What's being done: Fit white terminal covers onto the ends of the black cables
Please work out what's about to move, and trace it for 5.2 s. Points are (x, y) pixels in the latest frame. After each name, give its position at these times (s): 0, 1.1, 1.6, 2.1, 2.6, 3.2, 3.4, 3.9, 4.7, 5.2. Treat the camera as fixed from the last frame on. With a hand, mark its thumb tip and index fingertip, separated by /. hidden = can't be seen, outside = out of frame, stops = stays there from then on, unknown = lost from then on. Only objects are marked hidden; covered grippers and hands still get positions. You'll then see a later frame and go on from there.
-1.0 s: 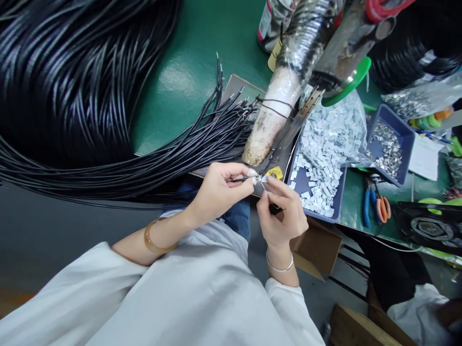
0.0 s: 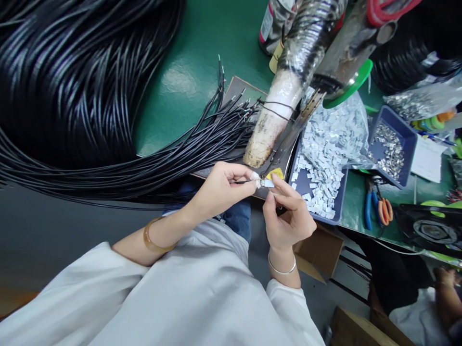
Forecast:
black cable: (241, 182) (235, 213) hidden hidden hidden hidden hidden hidden hidden hidden
white terminal cover: (268, 184) (250, 217) hidden hidden hidden hidden hidden hidden hidden hidden
black cable: hidden hidden (198, 139) (153, 157) (231, 193) (240, 193) (240, 195) (239, 201) (237, 200) (235, 187)
white terminal cover: hidden hidden hidden (317, 188) (315, 184) (263, 189) (263, 191) (260, 196) (269, 188) (292, 183)
left hand: (259, 185)/(262, 190) (251, 208)/(253, 208) (206, 135)/(210, 134) (171, 128)/(153, 122) (256, 197)/(252, 207) (263, 202)/(254, 209) (268, 203)/(253, 212) (267, 208)/(255, 215) (259, 211)/(260, 209) (259, 196)/(259, 198)
right hand: (267, 196)/(270, 198) (339, 223)/(379, 223) (313, 178)/(311, 182) (309, 184)/(309, 187) (311, 177)/(309, 182) (266, 196)/(264, 194) (265, 198)/(263, 198) (264, 204)/(261, 203) (271, 198)/(267, 197) (298, 196)/(291, 195)

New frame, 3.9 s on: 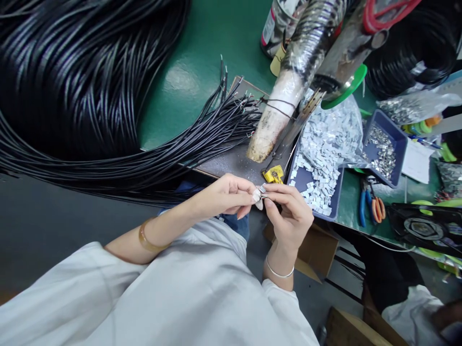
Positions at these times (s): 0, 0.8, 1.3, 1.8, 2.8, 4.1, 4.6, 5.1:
black cable: (242, 194) (239, 193) (237, 181) (237, 179) (243, 175) (242, 176) (242, 178) (244, 180)
white terminal cover: (261, 190) (270, 182) (292, 178) (271, 181) (270, 174) stops
left hand: (269, 200)/(257, 208) (261, 204)/(262, 202) (261, 189)/(260, 192) (260, 184)/(259, 189) (263, 177)/(262, 182) (261, 178)/(261, 182) (259, 181)/(260, 183) (261, 181)/(260, 184)
right hand: (266, 198)/(262, 197) (272, 192)/(269, 191) (297, 189)/(291, 189) (278, 192)/(276, 190) (268, 185)/(270, 185) (266, 183)/(267, 184) (293, 191)/(296, 186) (267, 187)/(270, 187)

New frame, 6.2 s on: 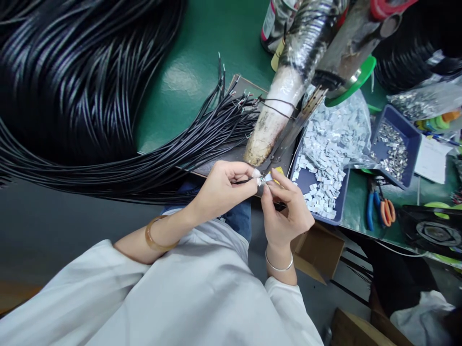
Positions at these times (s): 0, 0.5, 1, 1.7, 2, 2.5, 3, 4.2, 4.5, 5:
right hand: (264, 189)/(266, 189) (263, 189)/(265, 192) (264, 190)/(266, 195) (265, 189)/(267, 192) (265, 188)/(266, 190) (264, 189)/(267, 192) (265, 189)/(267, 189) (263, 187)/(265, 186) (268, 187)/(270, 188) (277, 191)/(279, 192)

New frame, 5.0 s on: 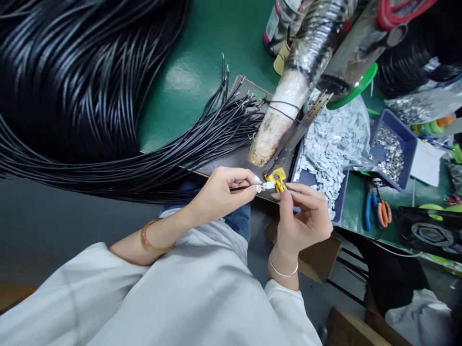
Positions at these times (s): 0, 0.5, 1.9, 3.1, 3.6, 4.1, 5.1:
black cable: (240, 187) (243, 181) (242, 189) (217, 210) hidden hidden hidden
white terminal cover: (269, 185) (269, 180) (265, 182) (240, 213) hidden hidden hidden
black cable: hidden hidden hidden hidden hidden (198, 158) (201, 177)
white terminal cover: hidden hidden hidden hidden hidden (319, 176) (316, 197)
thin solder wire: hidden hidden (278, 194) (343, 206) hidden hidden (320, 175)
left hand: (261, 190)/(260, 195) (258, 184)/(260, 190) (257, 192)/(255, 197) (229, 208)/(221, 216) (220, 148)/(223, 150) (202, 155)/(207, 157) (223, 149)/(216, 148)
right hand: (279, 192)/(282, 193) (268, 188)/(270, 188) (278, 203)/(281, 200) (359, 230)/(354, 221) (316, 188)/(313, 190) (322, 177)/(321, 182) (318, 209)/(322, 213)

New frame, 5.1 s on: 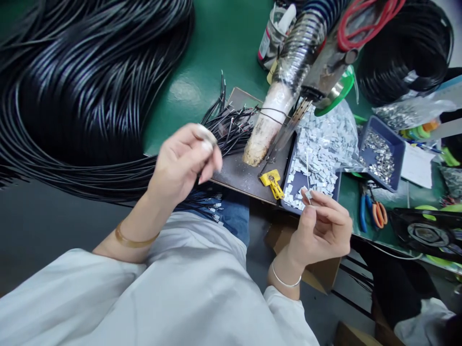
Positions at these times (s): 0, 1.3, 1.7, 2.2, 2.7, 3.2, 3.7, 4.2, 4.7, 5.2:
black cable: (199, 173) (235, 191) (235, 192) (237, 193) (238, 197) (234, 184) (237, 181) (238, 180) (236, 185) (236, 193)
white terminal cover: (306, 193) (258, 190) (261, 188) (259, 188) (262, 191) (266, 188) (265, 180) (268, 175) (262, 181) (265, 188)
left hand: (219, 148)/(213, 148) (256, 201)/(252, 202) (256, 196)/(254, 198) (257, 196)/(254, 199) (257, 197)/(251, 206) (257, 191)/(253, 192) (258, 183)/(255, 185) (258, 178)/(253, 183) (255, 187)/(253, 191) (254, 195)/(256, 198)
right hand: (308, 204)/(311, 207) (261, 196)/(258, 196) (263, 196)/(263, 192) (260, 196)/(260, 193) (261, 198)/(261, 198) (266, 199)/(266, 197) (260, 194)/(261, 196) (258, 190)/(258, 188) (262, 193)/(264, 193) (258, 198)/(258, 199)

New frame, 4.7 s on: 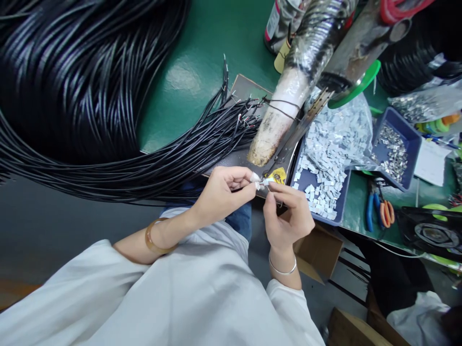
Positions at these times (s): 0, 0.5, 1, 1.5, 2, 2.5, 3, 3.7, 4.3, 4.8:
left hand: (261, 189)/(258, 193) (260, 198)/(262, 201) (262, 193)/(262, 199) (262, 185)/(263, 190) (262, 182)/(262, 188) (261, 192)/(255, 205) (260, 187)/(261, 195) (258, 194)/(262, 196) (264, 183)/(263, 185) (263, 185)/(261, 186)
right hand: (268, 194)/(270, 196) (263, 199)/(263, 201) (270, 196)/(270, 194) (268, 190)/(271, 189) (265, 192)/(266, 193) (273, 190)/(276, 192) (270, 191)/(273, 191) (280, 199)/(282, 198) (269, 190)/(272, 191) (267, 193)/(271, 198)

